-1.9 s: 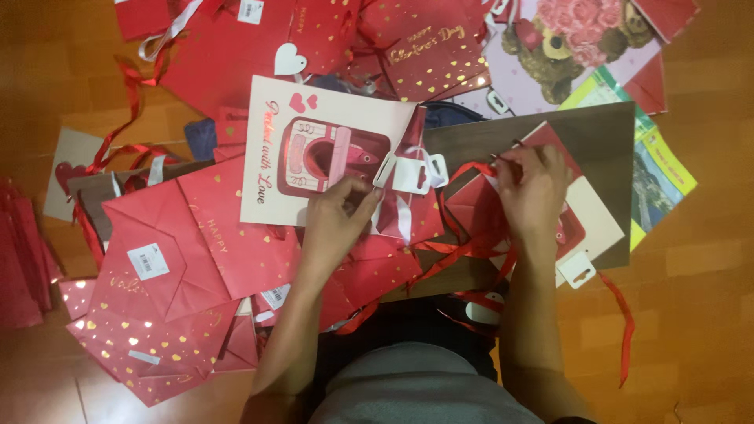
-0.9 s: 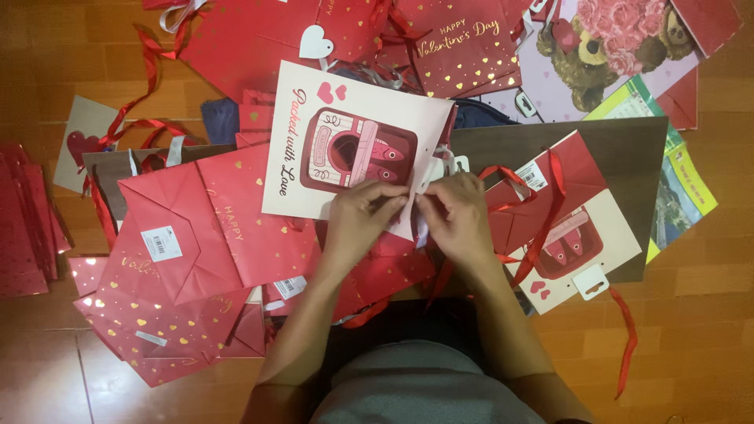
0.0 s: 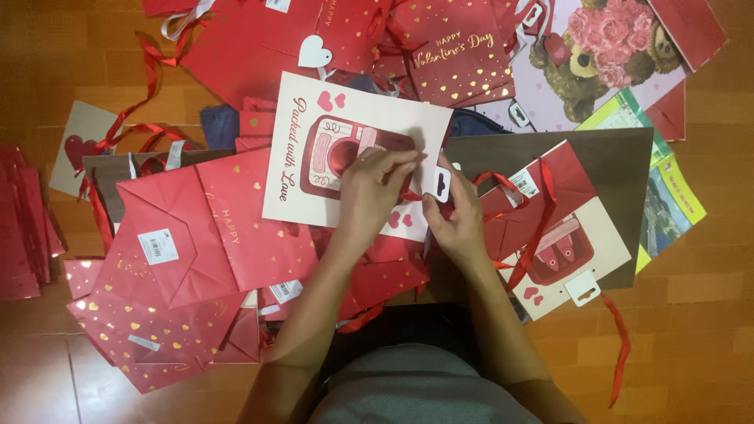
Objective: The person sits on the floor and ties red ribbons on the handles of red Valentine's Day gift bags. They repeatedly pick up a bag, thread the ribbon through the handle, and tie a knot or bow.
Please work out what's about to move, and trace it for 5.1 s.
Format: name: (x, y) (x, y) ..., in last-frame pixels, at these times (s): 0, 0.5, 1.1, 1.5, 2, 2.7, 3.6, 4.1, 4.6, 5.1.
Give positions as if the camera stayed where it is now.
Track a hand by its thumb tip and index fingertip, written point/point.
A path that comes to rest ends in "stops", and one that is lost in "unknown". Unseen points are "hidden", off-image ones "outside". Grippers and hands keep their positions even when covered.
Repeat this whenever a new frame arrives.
white 'Packed with Love' gift bag: (353, 157) (352, 163) (355, 175) (354, 175) (359, 175) (389, 169) (242, 234) stops
red Valentine's bag with gold hearts: (383, 250) (383, 250) (383, 250) (383, 250) (383, 250) (383, 250) (383, 250) (403, 171) (402, 170) (394, 172)
red ribbon: (409, 192) (415, 189) (403, 194) (402, 179) (424, 185) (458, 187) (307, 211) stops
red ribbon: (543, 218) (543, 218) (543, 218) (543, 218) (543, 218) (543, 218) (543, 218) (522, 263) (452, 195) (433, 196)
left hand: (409, 165)/(411, 152) (406, 179)/(411, 162) (397, 161)/(401, 142) (364, 149)/(389, 133) (416, 177)/(409, 151) (433, 208)/(435, 185) (417, 203)/(421, 190) (465, 199)/(450, 143) (431, 209)/(420, 161) (422, 206)/(418, 176)
right hand: (426, 199)/(440, 156) (434, 210)/(434, 161) (432, 174)/(435, 158) (433, 178)/(437, 159) (517, 154)/(515, 146) (483, 189)/(486, 189) (468, 183)/(467, 172) (534, 165)/(545, 163) (469, 187)/(473, 179) (439, 205)/(442, 199)

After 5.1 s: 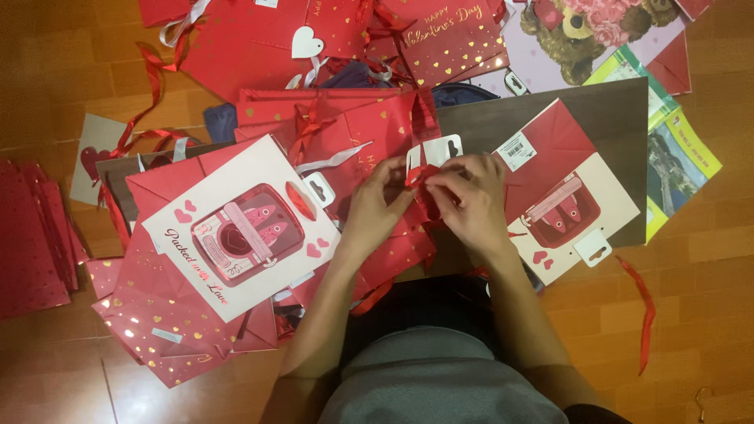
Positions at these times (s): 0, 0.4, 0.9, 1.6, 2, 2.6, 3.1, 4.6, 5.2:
red Valentine's bag with gold hearts: (371, 153) (375, 155) (378, 154) (376, 159) (368, 163) (365, 163) (363, 163) (408, 157) (377, 117)
red ribbon: (418, 177) (446, 165) (424, 186) (415, 185) (413, 185) (403, 193) hidden (478, 162) hidden
left hand: (413, 190)/(407, 161) (416, 188)/(414, 173) (413, 181)/(408, 178) (402, 152)/(404, 134) (406, 148)/(395, 141) (396, 148)/(388, 142) (393, 152)/(385, 135) (381, 154)/(378, 147) (379, 164)/(376, 154)
right hand: (429, 187)/(430, 181) (436, 188)/(438, 180) (439, 182)/(444, 173) (440, 170)/(444, 148) (431, 184)/(428, 162) (417, 156)/(404, 136) (415, 158)/(407, 141) (507, 151)/(502, 148) (469, 192)/(448, 186)

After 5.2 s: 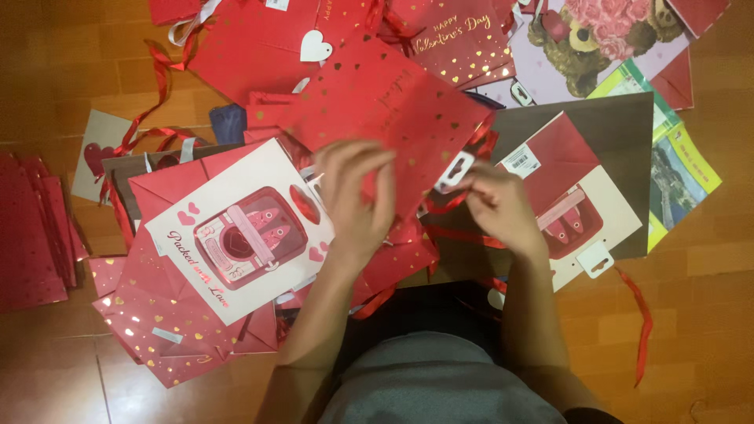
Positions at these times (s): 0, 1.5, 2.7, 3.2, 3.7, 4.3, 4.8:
red Valentine's bag with gold hearts: (386, 120) (368, 107) (369, 107) (364, 108) (361, 112) stops
red ribbon: (448, 205) (437, 211) (438, 211) (438, 206) (418, 169) stops
left hand: (387, 166)/(385, 156) (397, 146)/(392, 151) (397, 150)/(393, 157) (396, 151)/(394, 159) (393, 149)/(393, 160) stops
right hand: (474, 197)/(453, 190) (446, 176)/(446, 168) (447, 151)/(447, 139) (433, 147)/(437, 126) (428, 159)/(423, 155) (415, 161)/(414, 149) (420, 164)/(421, 157)

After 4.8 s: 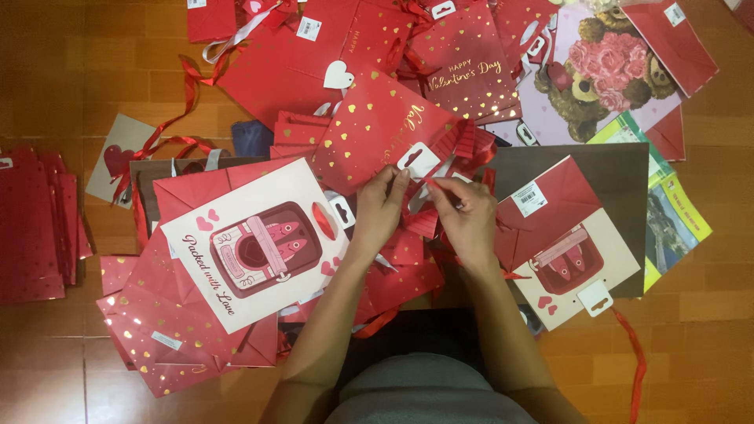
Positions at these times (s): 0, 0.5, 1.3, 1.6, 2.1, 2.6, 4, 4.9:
red Valentine's bag with gold hearts: (379, 137) (383, 138) (387, 139) (392, 140) (389, 148) (389, 151) (383, 160) (384, 161)
red ribbon: (430, 188) (430, 191) (438, 199) (422, 194) (416, 182) (413, 192) (426, 203) (422, 189)
left hand: (405, 170)/(404, 184) (405, 174)/(404, 189) (407, 177)/(409, 186) (415, 195)/(416, 188) (389, 173)/(392, 176) (364, 155)/(374, 153) (443, 171)/(438, 175) (414, 152)/(427, 153)
right hand: (434, 186)/(435, 179) (418, 189)/(421, 179) (422, 192)/(429, 193) (428, 199)/(431, 197) (447, 191)/(459, 159) (455, 187)/(462, 167) (467, 188)/(451, 185) (460, 179)/(457, 178)

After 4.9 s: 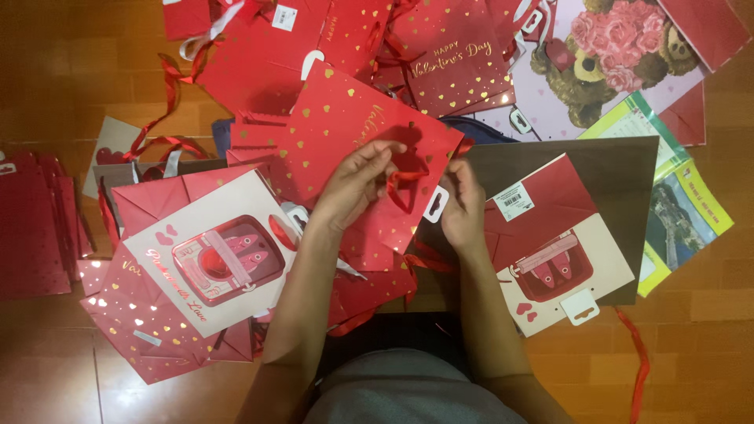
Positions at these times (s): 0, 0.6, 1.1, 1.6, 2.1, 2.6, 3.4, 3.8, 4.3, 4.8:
red Valentine's bag with gold hearts: (365, 155) (361, 155) (361, 152) (296, 160) (189, 249) stops
red ribbon: (401, 188) (415, 195) (416, 208) (358, 216) (291, 224) (215, 234) stops
red ribbon: hidden hidden hidden hidden hidden (403, 261) (392, 214) (388, 230) stops
red ribbon: hidden hidden hidden hidden hidden hidden (339, 322) (339, 322) (340, 325) (371, 282)
left hand: (388, 151)/(405, 150) (403, 165)/(411, 158) (418, 200)/(424, 188) (376, 314)/(397, 319) (308, 232)/(303, 221) (379, 237)/(352, 186) (385, 241)/(389, 217) (385, 224)/(376, 190) (377, 224)/(362, 182) (376, 227)/(360, 178)
right hand: (442, 176)/(439, 175) (485, 170)/(491, 151) (462, 205)/(479, 180) (399, 200)/(406, 170) (376, 202)/(376, 183) (411, 228)/(409, 220) (419, 220)/(418, 218) (405, 266)/(401, 258) (385, 306)/(375, 298) (404, 263)/(402, 257)

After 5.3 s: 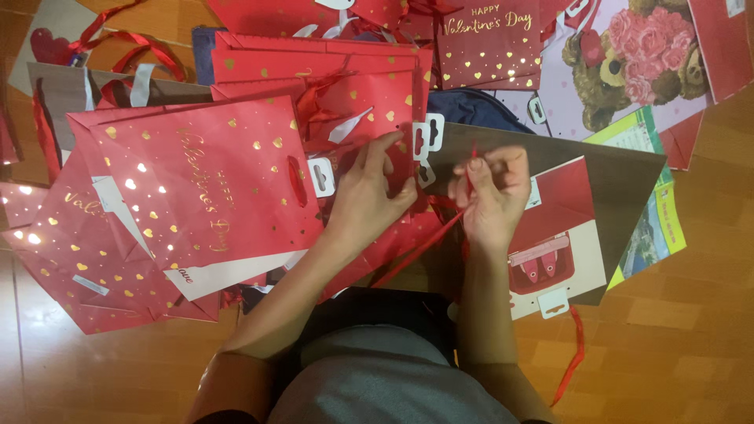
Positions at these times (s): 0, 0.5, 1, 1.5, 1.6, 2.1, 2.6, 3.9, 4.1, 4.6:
red Valentine's bag with gold hearts: (359, 130) (350, 134) (353, 137) (357, 138) (361, 136) (368, 140) (370, 142) (360, 145) stops
red ribbon: (426, 241) (404, 262) (406, 265) (412, 270) (397, 177) (375, 159) (377, 158) (402, 157) (410, 154) (423, 156)
left hand: (410, 183)/(395, 131) (398, 195)/(385, 151) (394, 195)/(394, 168) (390, 181)/(384, 174) (383, 174)/(374, 172) (344, 131)/(334, 122) (358, 138)/(353, 129) (411, 161)/(398, 142) (408, 162)/(397, 144) (401, 158)/(391, 157)
right hand: (478, 159)/(486, 154) (415, 183)/(414, 174) (413, 185)/(409, 174) (411, 175)/(420, 144) (414, 171)/(423, 140) (411, 169)/(423, 140) (400, 172)/(425, 135) (417, 159)/(419, 137) (429, 159)/(434, 146) (444, 189)/(461, 151)

